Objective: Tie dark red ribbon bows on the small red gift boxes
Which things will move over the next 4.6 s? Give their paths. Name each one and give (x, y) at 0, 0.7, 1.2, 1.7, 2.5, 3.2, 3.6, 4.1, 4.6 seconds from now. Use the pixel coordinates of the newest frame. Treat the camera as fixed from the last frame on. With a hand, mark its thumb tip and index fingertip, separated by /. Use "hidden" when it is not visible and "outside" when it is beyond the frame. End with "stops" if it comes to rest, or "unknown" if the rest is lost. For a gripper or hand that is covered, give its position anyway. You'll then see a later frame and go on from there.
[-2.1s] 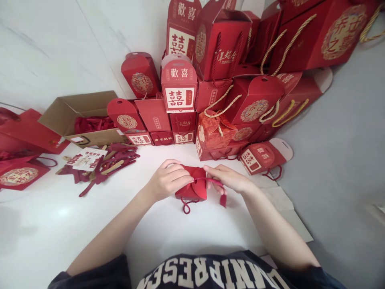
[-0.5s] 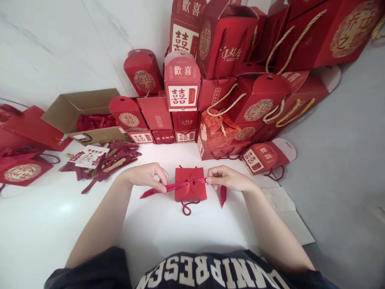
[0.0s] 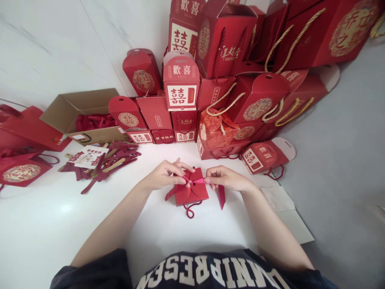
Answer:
left hand: (188, 183)/(188, 186) (190, 188)/(187, 183) (189, 181)/(190, 181) (189, 180)/(182, 178) (190, 187)/(185, 178) (185, 181)/(190, 183) (182, 182)/(187, 184) (182, 184)/(179, 184) (181, 181)/(175, 188)
right hand: (205, 181)/(211, 186) (199, 187)/(192, 183) (189, 185)/(191, 170) (195, 175)/(194, 177) (196, 184)/(189, 187) (197, 179)/(195, 180) (191, 182)/(186, 180) (192, 181)/(191, 183) (200, 180)/(203, 184)

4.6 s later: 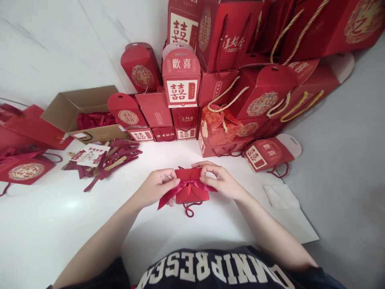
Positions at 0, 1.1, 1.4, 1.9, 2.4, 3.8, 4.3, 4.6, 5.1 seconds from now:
left hand: (182, 180)/(176, 186) (172, 183)/(169, 181) (166, 172)/(168, 171) (184, 190)/(188, 182) (180, 185)/(177, 187) (183, 181)/(174, 191) (194, 186)/(175, 190) (194, 189)/(175, 188) (193, 191)/(178, 188)
right hand: (201, 178)/(204, 182) (206, 168)/(206, 170) (207, 168)/(205, 169) (194, 189)/(192, 189) (185, 201)/(188, 195) (214, 203)/(218, 202) (197, 180)/(198, 180) (196, 175)/(199, 184) (198, 175)/(204, 183)

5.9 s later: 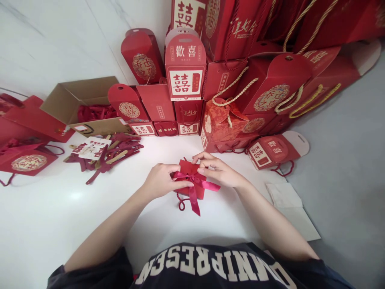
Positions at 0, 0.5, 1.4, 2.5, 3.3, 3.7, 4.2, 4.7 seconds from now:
left hand: (192, 184)/(180, 182) (185, 175)/(170, 181) (185, 171)/(170, 179) (193, 183)/(181, 183) (196, 177)/(172, 175) (195, 179)/(172, 175) (189, 172)/(171, 176) (196, 176)/(171, 174)
right hand: (199, 170)/(203, 177) (202, 179)/(206, 182) (212, 182)/(225, 192) (197, 172)/(207, 182) (193, 164)/(198, 174) (196, 168)/(206, 178) (200, 167)/(206, 179) (195, 164)/(202, 173)

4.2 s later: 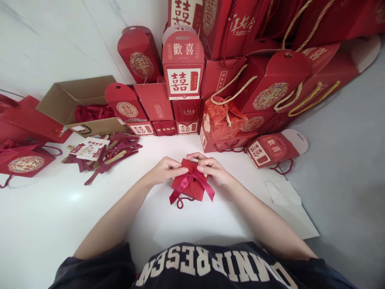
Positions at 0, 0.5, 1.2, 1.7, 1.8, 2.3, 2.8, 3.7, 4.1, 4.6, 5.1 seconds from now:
left hand: (188, 171)/(170, 175) (195, 176)/(170, 174) (194, 176)/(169, 174) (194, 176)/(170, 174) (192, 174)/(170, 175) (185, 171)/(170, 178) (187, 170)/(170, 176) (174, 188)/(168, 200) (172, 188)/(166, 198) (179, 189)/(181, 181) (185, 175)/(168, 178)
right hand: (199, 167)/(205, 178) (194, 163)/(201, 173) (195, 168)/(199, 173) (202, 164)/(205, 172) (202, 163)/(203, 172) (206, 178)/(218, 190) (209, 188)/(219, 195) (200, 171)/(206, 178) (198, 170)/(206, 179) (199, 184)/(198, 180) (178, 194)/(169, 187)

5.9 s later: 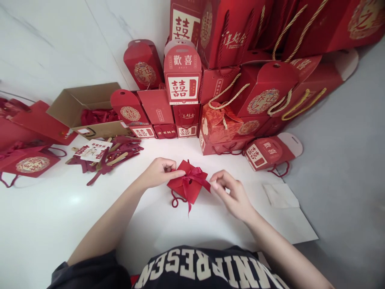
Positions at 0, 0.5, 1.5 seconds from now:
left hand: (184, 173)/(169, 176) (188, 177)/(167, 177) (194, 183)/(175, 179)
right hand: (211, 186)/(209, 184) (201, 201)/(204, 211) (198, 195)/(199, 171)

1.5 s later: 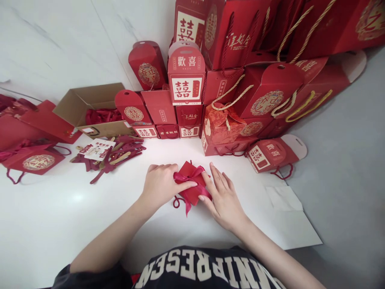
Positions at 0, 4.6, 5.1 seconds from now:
small red gift box with cord handles: (191, 183) (206, 174) (206, 174)
left hand: (196, 184)/(177, 179) (163, 159)/(164, 145) (164, 217)/(154, 197)

